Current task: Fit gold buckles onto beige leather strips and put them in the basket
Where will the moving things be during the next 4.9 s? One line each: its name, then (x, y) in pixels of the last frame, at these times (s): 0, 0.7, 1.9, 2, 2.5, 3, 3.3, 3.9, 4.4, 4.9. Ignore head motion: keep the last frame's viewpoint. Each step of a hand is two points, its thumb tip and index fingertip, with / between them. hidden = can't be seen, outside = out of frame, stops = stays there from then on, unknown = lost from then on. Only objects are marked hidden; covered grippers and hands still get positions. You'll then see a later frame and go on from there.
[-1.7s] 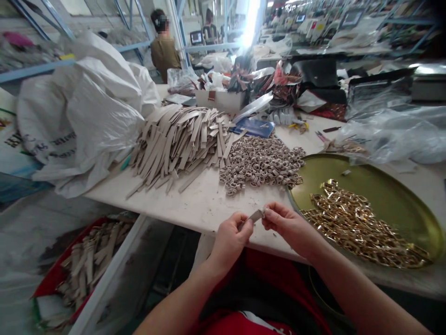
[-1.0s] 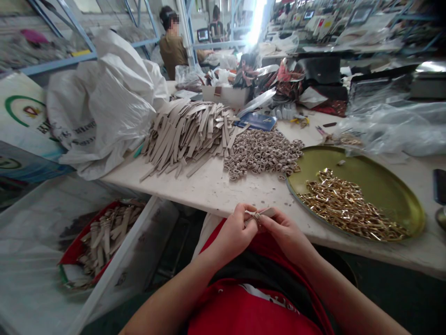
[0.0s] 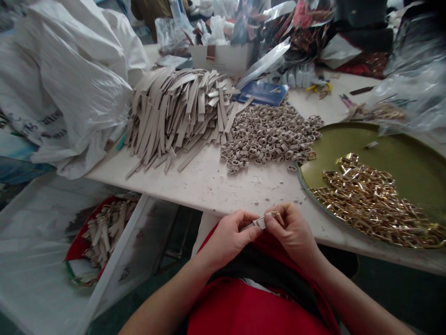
beige leather strip with gold buckle: (261, 222) (265, 249) (261, 238) (260, 232) (236, 200) (241, 194) stops
beige leather strip: (192, 156) (192, 156) (192, 156) (192, 156) (192, 156) (202, 162) (228, 200) (246, 219) (249, 219) (242, 235)
small beige leather loop: hidden hidden hidden hidden hidden hidden (259, 171) (266, 211) (266, 207) (262, 209)
left hand: (263, 229)/(262, 223) (270, 255)/(269, 243) (265, 242)/(259, 256) (264, 237)/(258, 252) (237, 177)/(231, 185) (193, 173)/(194, 174) (218, 219)/(214, 221) (238, 237)/(236, 236) (248, 230)/(250, 230) (251, 223)/(252, 235)
right hand: (263, 215)/(270, 215) (269, 249)/(269, 249) (264, 237)/(260, 238) (265, 231)/(259, 229) (257, 196)/(253, 198) (266, 175)/(260, 172) (258, 170)/(258, 173) (269, 212)/(265, 202) (265, 208)/(260, 204) (266, 208)/(269, 213)

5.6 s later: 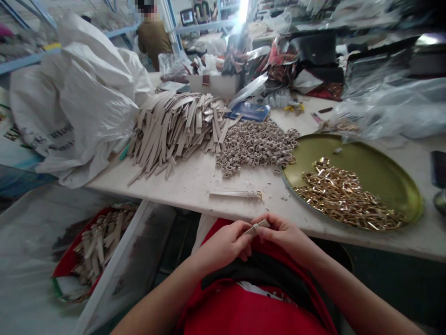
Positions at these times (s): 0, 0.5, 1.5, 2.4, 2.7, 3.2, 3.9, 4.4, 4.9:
beige leather strip: (255, 229) (249, 201) (250, 209) (253, 215) (256, 214) (257, 201) (247, 192) (252, 235) (251, 228)
gold buckle: hidden hidden (263, 201) (246, 219) (247, 216) (245, 205) hidden hidden hidden
small beige leather loop: hidden hidden hidden hidden hidden hidden (257, 192) (256, 223) (254, 219)
left hand: (252, 235)/(256, 240) (246, 209)/(247, 217) (246, 215)/(246, 227) (251, 221)/(250, 231) (250, 221)/(250, 231) (258, 214)/(248, 216) (248, 199)/(247, 210) (252, 229)/(251, 242) (248, 226)/(247, 239)
right hand: (258, 230)/(254, 226) (274, 201)/(272, 197) (266, 202)/(263, 195) (255, 216)/(251, 219) (251, 220)/(255, 224) (252, 213)/(257, 218) (258, 188)/(259, 196) (260, 216)/(262, 222) (259, 220)/(259, 223)

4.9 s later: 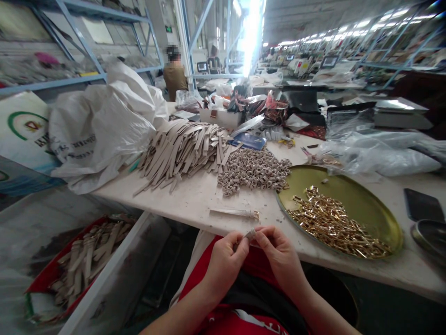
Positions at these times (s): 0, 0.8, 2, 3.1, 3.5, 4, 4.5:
beige leather strip: (251, 235) (255, 226) (253, 253) (226, 214) (228, 212) (236, 215) (236, 215)
beige leather strip: hidden hidden hidden hidden (222, 149) (222, 234) (226, 245)
gold buckle: hidden (240, 231) (267, 251) hidden hidden (259, 217) (259, 217)
small beige leather loop: (253, 234) (252, 230) (254, 252) hidden hidden hidden hidden
left hand: (247, 240)/(246, 253) (249, 233)/(246, 226) (259, 258)/(259, 255) (227, 173)/(227, 175) (223, 157)/(222, 158) (229, 203)/(229, 202) (234, 223)/(240, 214)
right hand: (257, 233)/(257, 238) (263, 223)/(254, 229) (256, 250)/(260, 253) (240, 207)/(238, 209) (243, 205)/(240, 207) (252, 189)/(251, 187) (258, 194)/(255, 192)

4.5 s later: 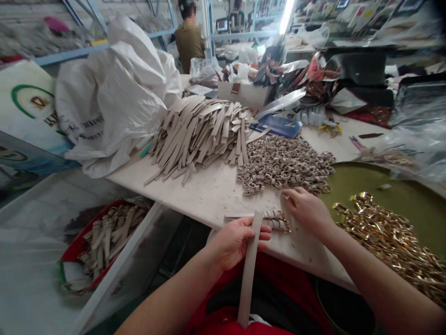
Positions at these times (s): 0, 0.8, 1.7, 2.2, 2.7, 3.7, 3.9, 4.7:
beige leather strip: (249, 267) (255, 264) (279, 270) (282, 266) (280, 230) (299, 270) (275, 258) (274, 244)
gold buckle: hidden hidden hidden hidden (343, 203) (296, 263) (300, 264) (298, 241)
small beige leather loop: (285, 195) (289, 210) (293, 265) (288, 263) hidden hidden hidden hidden
left hand: (260, 238)/(268, 227) (272, 238)/(279, 229) (279, 266)/(280, 280) (284, 275)/(285, 278) (278, 237)/(278, 243) (291, 279)/(294, 287) (272, 268)/(270, 279) (271, 251)/(268, 265)
right hand: (288, 196)/(282, 192) (290, 210)/(282, 206) (296, 271)/(288, 266) (292, 265)/(283, 261) (336, 208)/(335, 206) (301, 266)/(289, 251) (305, 258)/(289, 251) (299, 237)/(291, 225)

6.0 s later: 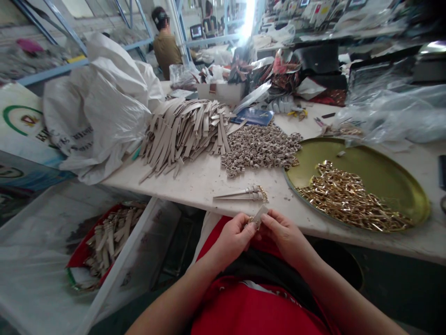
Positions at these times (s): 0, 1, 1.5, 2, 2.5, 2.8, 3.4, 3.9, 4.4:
beige leather strip: (258, 219) (254, 190) (249, 188) (253, 215) (257, 219) (254, 213) (258, 213) (260, 225) (260, 245)
gold buckle: (251, 220) hidden hidden hidden hidden hidden (245, 211) (277, 217) (277, 240)
small beige leather loop: hidden (268, 161) (257, 185) (258, 213) (259, 218) (257, 212) (257, 210) (262, 224) (262, 244)
left hand: (257, 223)/(255, 230) (253, 192)/(255, 197) (247, 192)/(249, 199) (248, 217)/(247, 228) (255, 220)/(257, 229) (253, 216)/(257, 215) (254, 210)/(249, 208) (264, 232)/(260, 228) (270, 248)/(267, 241)
right hand: (259, 216)/(258, 221) (273, 164)/(268, 167) (258, 183)/(255, 184) (260, 213)/(260, 212) (261, 215)/(262, 215) (258, 209)/(259, 212) (257, 205)/(253, 210) (264, 217)/(270, 216) (263, 242)/(264, 246)

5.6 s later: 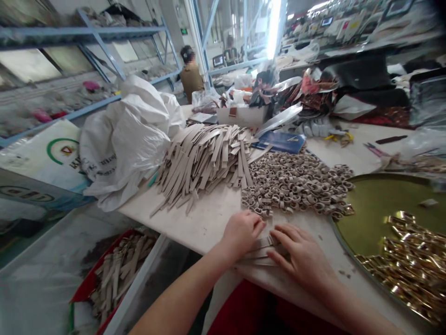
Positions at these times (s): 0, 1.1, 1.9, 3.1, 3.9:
beige leather strip: (258, 262) hidden (280, 284) stops
beige leather strip: hidden (261, 272) (262, 292) (308, 301) (314, 281)
left hand: (262, 219)/(258, 224) (301, 296)/(288, 282) (274, 255)/(282, 255) (308, 312)/(304, 321) (329, 299)/(323, 300)
right hand: (271, 245)/(270, 232) (324, 269)/(326, 285) (288, 214)/(291, 216) (325, 332)/(312, 310) (378, 250)/(384, 254)

